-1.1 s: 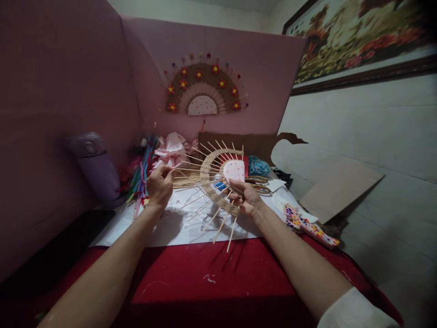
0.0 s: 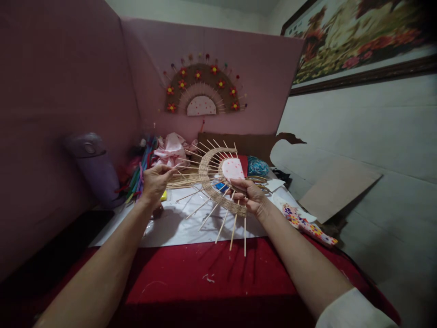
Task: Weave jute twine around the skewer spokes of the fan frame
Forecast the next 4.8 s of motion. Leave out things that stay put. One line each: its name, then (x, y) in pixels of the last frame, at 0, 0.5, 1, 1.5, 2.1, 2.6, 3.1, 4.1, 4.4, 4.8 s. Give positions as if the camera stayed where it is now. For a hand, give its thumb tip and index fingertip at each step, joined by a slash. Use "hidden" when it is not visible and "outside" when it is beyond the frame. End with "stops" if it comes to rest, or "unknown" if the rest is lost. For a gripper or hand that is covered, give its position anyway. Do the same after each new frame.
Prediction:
woven skewer fan frame: (218, 176) (211, 179) (210, 178) (216, 175) (227, 169) (225, 170) (250, 163) (262, 163) (261, 163) (258, 163)
jute twine strand: (184, 169) (185, 180) (186, 182) (197, 190) (217, 200) (217, 204) (216, 200) (211, 196) stops
left hand: (180, 170)/(176, 172) (189, 177)/(187, 178) (191, 180)/(191, 181) (201, 188)/(201, 192) (220, 207)/(224, 206) (221, 210)/(222, 214) (218, 206)/(213, 211) (210, 199)/(209, 198) stops
right hand: (231, 182)/(227, 182) (226, 186)/(220, 186) (226, 185)/(219, 185) (231, 178)/(223, 180) (238, 172)/(230, 176) (237, 171)/(227, 176) (251, 168)/(243, 168) (262, 167)/(253, 165) stops

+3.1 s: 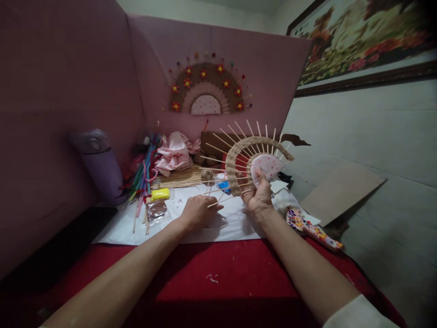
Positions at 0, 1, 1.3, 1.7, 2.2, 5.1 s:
woven skewer fan frame: (255, 163) (267, 164) (266, 164) (263, 164) (265, 163) (205, 205)
jute twine strand: (219, 200) (215, 196) (214, 196) (214, 196) (211, 194) hidden
left hand: (222, 205)/(216, 211) (214, 199)/(213, 198) (212, 198)/(212, 198) (211, 199)/(212, 199) (208, 196)/(210, 194) (190, 173)/(196, 174)
right hand: (255, 168)/(247, 169) (267, 167)/(258, 166) stops

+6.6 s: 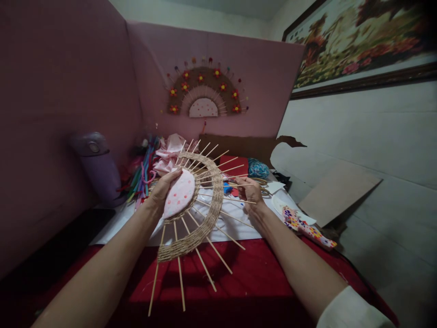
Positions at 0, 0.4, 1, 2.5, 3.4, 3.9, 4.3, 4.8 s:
jute twine strand: (233, 179) (233, 180) (233, 178) (234, 179) (234, 176) (230, 179) (224, 188) (227, 184)
right hand: (235, 177)/(238, 181) (237, 179)/(239, 181) (240, 179)/(239, 179) (240, 178)/(239, 180) (239, 173)/(239, 177) (234, 177)/(233, 180) (225, 187)/(228, 190) (230, 183)/(226, 180)

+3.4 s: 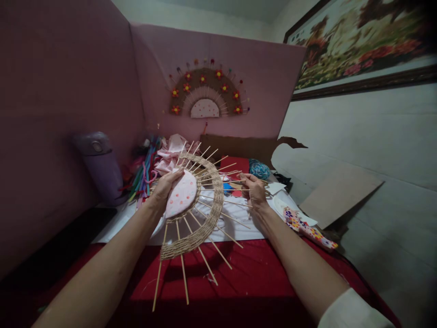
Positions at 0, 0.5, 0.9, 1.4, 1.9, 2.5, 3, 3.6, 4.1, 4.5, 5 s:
jute twine strand: (235, 177) (231, 179) (225, 189) (228, 184) (234, 178) (236, 178) (236, 178) (223, 187) (222, 193) stops
left hand: (184, 172)/(185, 173) (182, 172)/(185, 172) (181, 170)/(184, 171) (179, 171)/(184, 173) (177, 169)/(178, 169) (177, 168)/(175, 169) (176, 168)/(176, 168) (175, 172)/(180, 171) stops
right hand: (240, 174)/(240, 177) (236, 178)/(234, 180) (226, 187)/(229, 190) (231, 184)/(228, 181) (243, 178)/(242, 179) (246, 172)/(244, 180) (246, 173)/(248, 174) (224, 188)/(225, 188) (219, 195)/(223, 197) (220, 192)/(222, 194) (222, 191)/(222, 193)

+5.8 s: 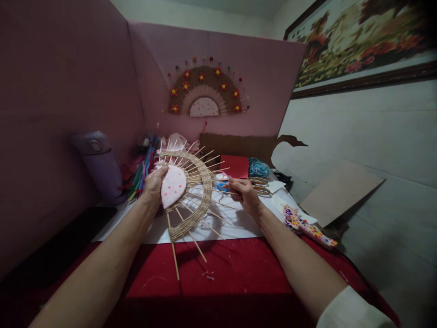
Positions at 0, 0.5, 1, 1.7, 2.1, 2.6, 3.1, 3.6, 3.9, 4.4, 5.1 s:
woven skewer fan frame: (185, 189) (183, 188) (182, 186) (187, 190) (187, 191) (186, 189) (186, 189) (188, 190) (188, 190) (190, 190) (200, 183)
jute twine strand: (223, 181) (228, 181) (224, 183) (215, 199) (215, 197) (216, 193) (215, 193) (216, 192) (218, 191) (219, 190) (227, 185)
left hand: (169, 169)/(171, 167) (166, 168)/(166, 166) (163, 168)/(169, 166) (170, 171)/(175, 169) (171, 170)/(177, 169) (171, 171)/(178, 169) (171, 171)/(177, 169) (172, 172)/(179, 169) (173, 173)/(179, 170) (174, 171)/(181, 171) (191, 178)/(194, 172)
right hand: (230, 178)/(224, 187) (240, 172)/(235, 183) (230, 178)/(230, 189) (214, 199)/(220, 208) (216, 196)/(219, 206) (217, 192)/(220, 196) (219, 193)/(215, 196) (218, 195)/(214, 194) (218, 191)/(214, 193) (217, 190)/(213, 191) (221, 187)/(214, 182)

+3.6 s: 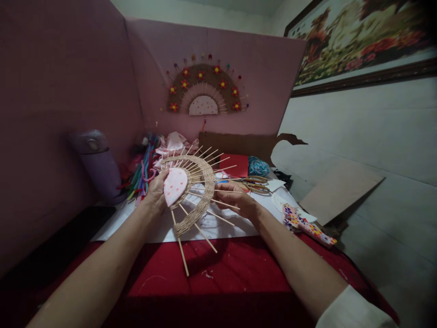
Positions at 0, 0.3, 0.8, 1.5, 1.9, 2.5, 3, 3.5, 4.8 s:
woven skewer fan frame: (187, 189) (187, 189) (190, 189) (199, 182) (197, 179) (196, 178) (192, 176) (194, 177) (186, 170)
jute twine strand: (215, 191) (217, 190) (218, 189) (227, 183) (226, 184) (224, 183) (221, 182) stops
left hand: (171, 171)/(178, 168) (172, 172)/(178, 169) (173, 170)/(180, 170) (190, 177)/(193, 171) (191, 175)/(193, 171) (187, 173)/(190, 171) (184, 171)/(186, 169) (187, 174)/(190, 170) (179, 168)/(180, 164)
right hand: (218, 193)/(213, 193) (218, 190)/(213, 192) (217, 189)/(212, 190) (221, 185)/(214, 181) (220, 185)/(214, 182) (220, 185)/(223, 186) stops

